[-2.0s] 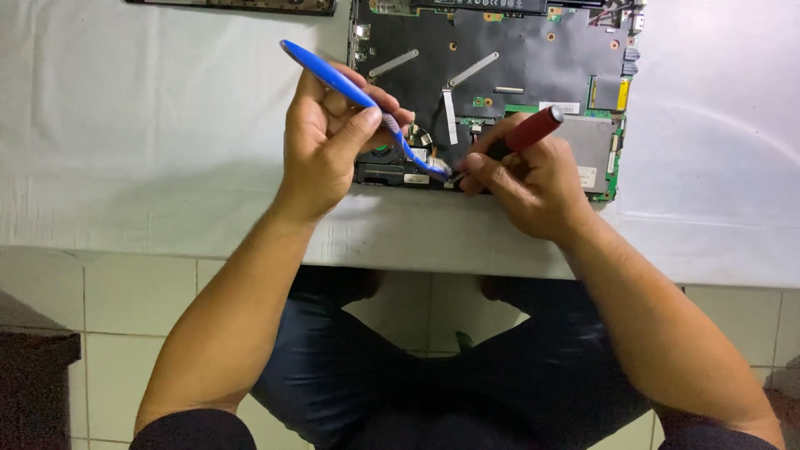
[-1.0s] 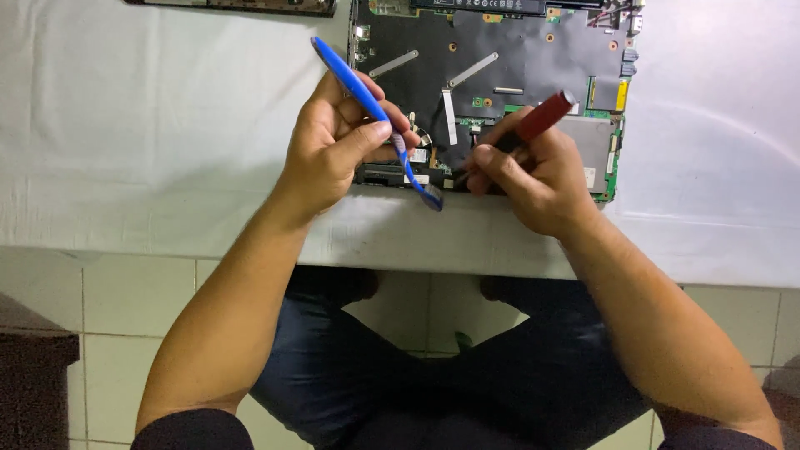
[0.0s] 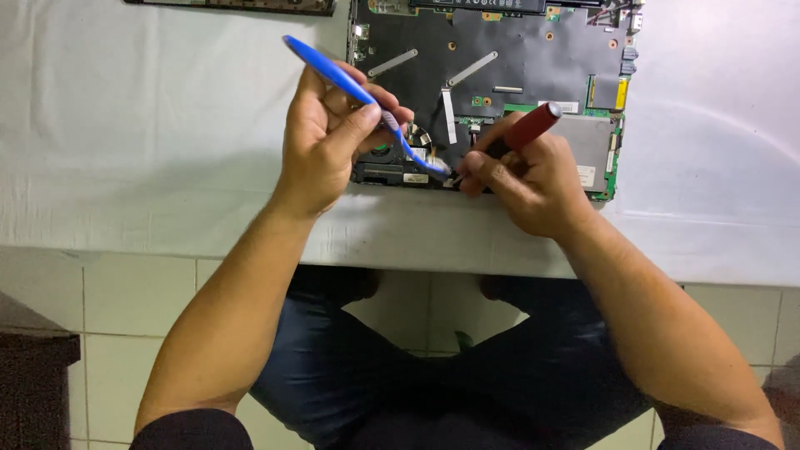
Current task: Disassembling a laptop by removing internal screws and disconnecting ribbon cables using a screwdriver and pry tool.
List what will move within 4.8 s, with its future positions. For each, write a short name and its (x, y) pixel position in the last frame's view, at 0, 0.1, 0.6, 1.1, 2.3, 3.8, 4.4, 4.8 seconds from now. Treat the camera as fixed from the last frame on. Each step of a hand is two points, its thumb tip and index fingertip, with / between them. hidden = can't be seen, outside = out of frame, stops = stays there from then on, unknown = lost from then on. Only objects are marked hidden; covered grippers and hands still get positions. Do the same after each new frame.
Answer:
blue toothbrush: (371, 105) (368, 102) (380, 112) (386, 120) (355, 103) (392, 190) (386, 174) (385, 173)
red-handled screwdriver: (510, 141) (511, 137) (509, 141) (520, 134) (521, 127) (528, 130) (519, 131) (513, 133)
left hand: (375, 109)/(364, 88) (369, 105)/(357, 83) (385, 117)/(376, 95) (387, 124)/(382, 99) (362, 112)/(351, 84) (440, 186)/(432, 185) (435, 184)/(431, 170) (433, 185)/(432, 169)
right hand: (469, 155)/(475, 155) (475, 156)/(479, 158) (472, 153)/(473, 155) (482, 149)/(485, 148) (488, 147)/(492, 140) (489, 144)/(487, 142) (482, 146)/(479, 142) (477, 148)/(475, 144)

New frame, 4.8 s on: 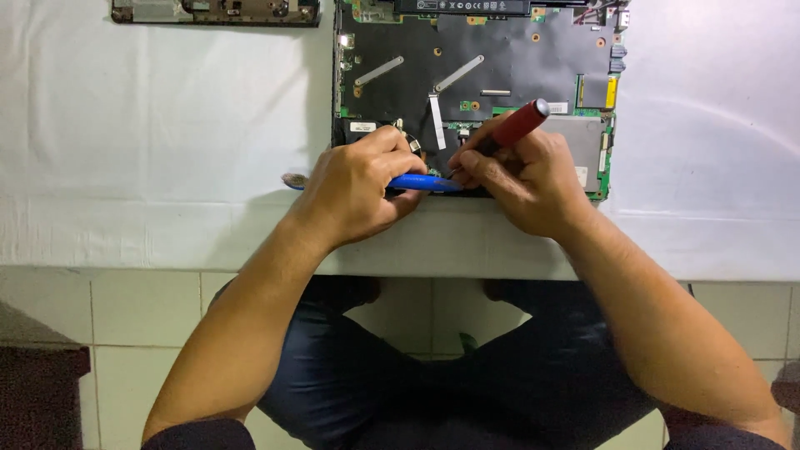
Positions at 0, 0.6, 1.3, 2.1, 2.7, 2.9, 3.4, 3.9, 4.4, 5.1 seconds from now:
blue toothbrush: (375, 181) (376, 176) (378, 176) (377, 177) (374, 175) (378, 173) (378, 178) (380, 175) (379, 176) (378, 164)
red-handled screwdriver: (499, 138) (500, 134) (498, 134) (496, 131) (508, 132) (508, 136) (520, 134) (526, 128) (533, 145) (532, 136)
right hand: (464, 154)/(462, 149) (465, 151)/(463, 143) (463, 156)/(463, 152) (462, 150)/(463, 143) (471, 154)/(474, 151) (470, 156)/(474, 152) (487, 155)/(489, 152) (491, 147)/(492, 146) (495, 159)/(493, 151) (492, 154)/(489, 149)

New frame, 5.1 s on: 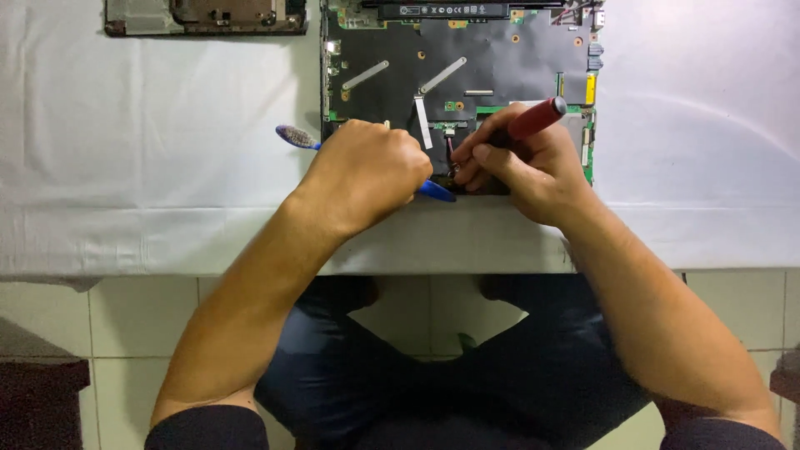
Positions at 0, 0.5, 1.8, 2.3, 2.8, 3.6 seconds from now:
blue toothbrush: (366, 165) (374, 171) outside outside outside outside
red-handled screwdriver: (512, 132) (511, 135) (785, 13) outside outside outside
left hand: (403, 179)/(398, 181) (405, 179)/(407, 187) (406, 159)/(404, 147) (402, 175)/(394, 172) (408, 183)/(396, 179) (412, 190)/(402, 195)
right hand: (475, 151)/(472, 146) (475, 152)/(472, 147) outside outside outside outside

